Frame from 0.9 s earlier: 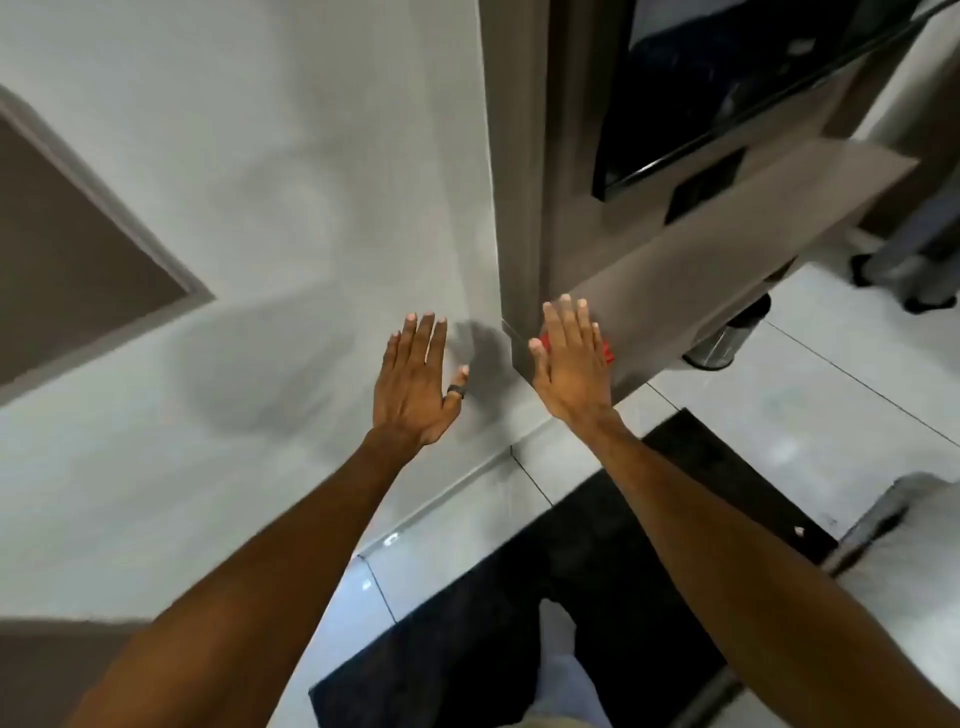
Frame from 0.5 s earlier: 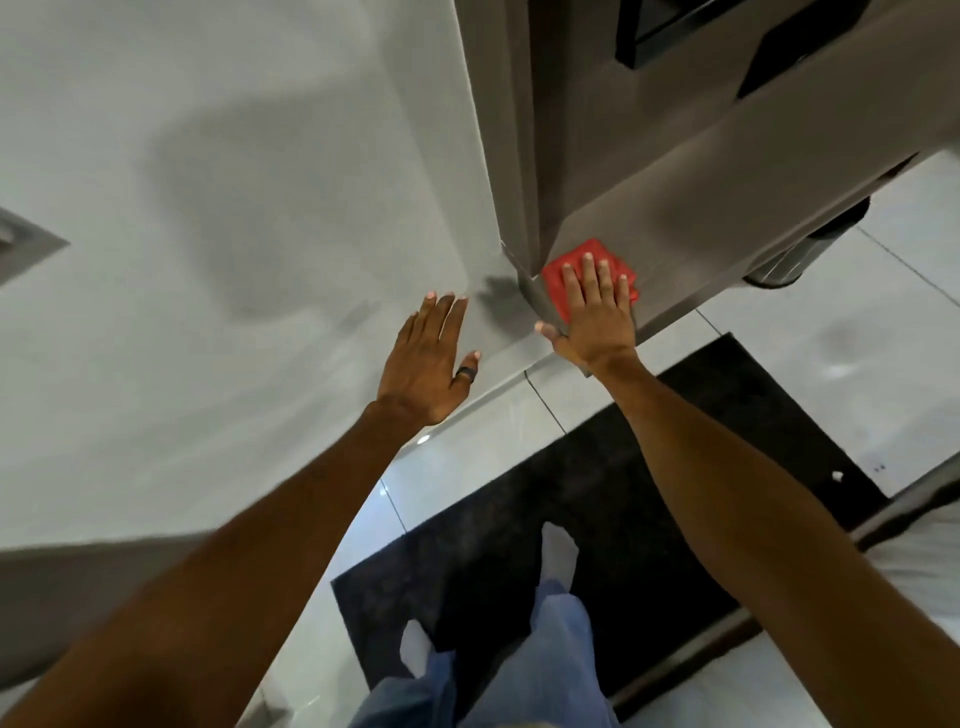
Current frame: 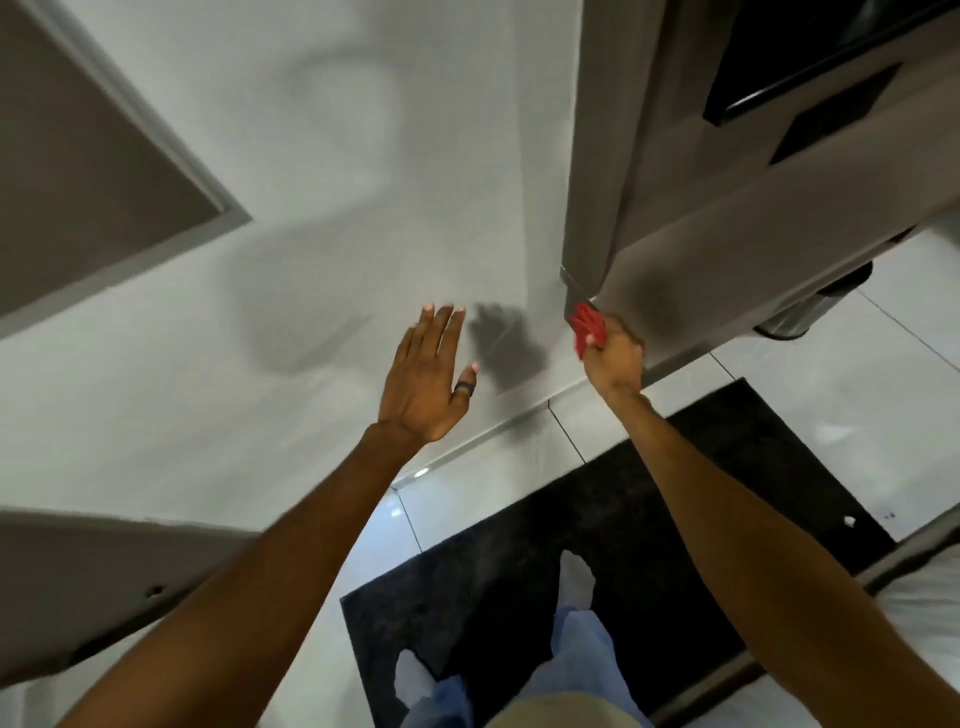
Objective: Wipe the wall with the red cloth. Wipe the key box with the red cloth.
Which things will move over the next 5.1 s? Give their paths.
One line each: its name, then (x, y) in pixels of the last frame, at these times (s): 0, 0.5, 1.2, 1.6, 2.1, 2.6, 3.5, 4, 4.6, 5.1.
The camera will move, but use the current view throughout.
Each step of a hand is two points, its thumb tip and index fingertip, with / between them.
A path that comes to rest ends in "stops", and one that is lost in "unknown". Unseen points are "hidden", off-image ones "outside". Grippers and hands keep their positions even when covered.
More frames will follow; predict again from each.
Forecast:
red cloth: (588, 327) outside outside outside outside outside outside outside outside outside
left hand: (471, 362)/(454, 309) outside outside outside outside outside outside outside outside outside
right hand: (591, 343)/(594, 318) (22, 290)/outside outside outside outside outside outside outside outside outside

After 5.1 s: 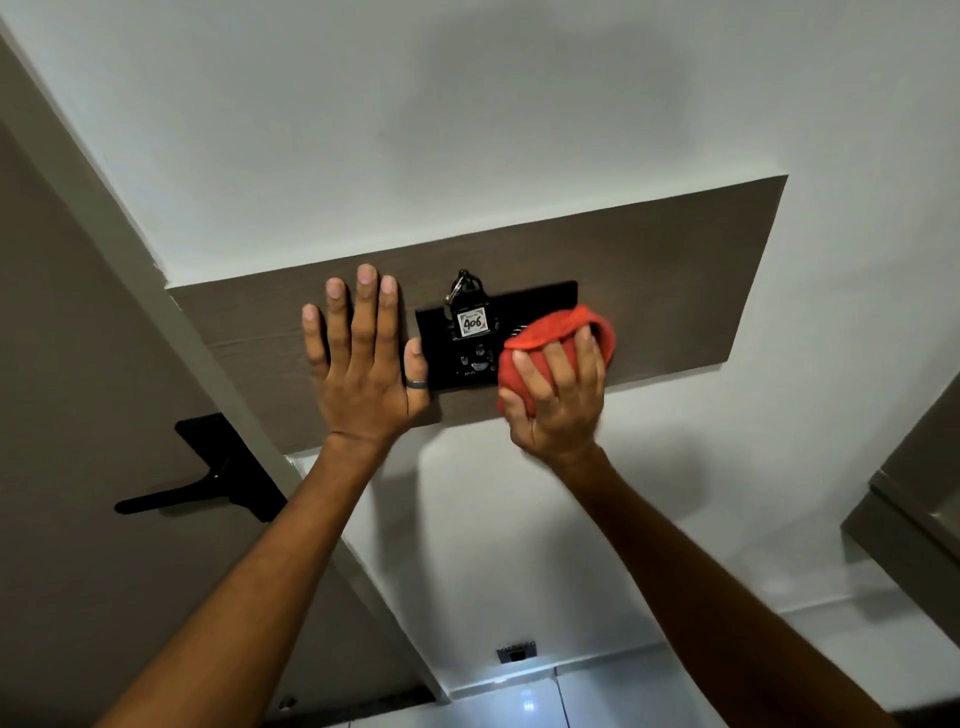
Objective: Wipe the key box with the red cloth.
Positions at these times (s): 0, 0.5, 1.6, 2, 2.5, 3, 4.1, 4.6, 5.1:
red cloth: (557, 354) (570, 308) (486, 356) (486, 357) (491, 334) (494, 354) (534, 326) (556, 329) (700, 470)
left hand: (404, 336)/(372, 278) (404, 337)/(372, 278) (373, 341)/(351, 285) (376, 339)/(349, 283) (376, 340)/(351, 283) (378, 341)/(348, 283) (379, 337)/(353, 282) (382, 338)/(354, 280) (590, 464)/(586, 413)
right hand: (507, 373)/(521, 340) (519, 323)/(532, 282) (442, 366)/(468, 329) (437, 377)/(450, 344) (439, 350)/(455, 315) (443, 367)/(460, 334) (498, 332)/(513, 290) (524, 342)/(536, 310) (689, 452)/(698, 418)

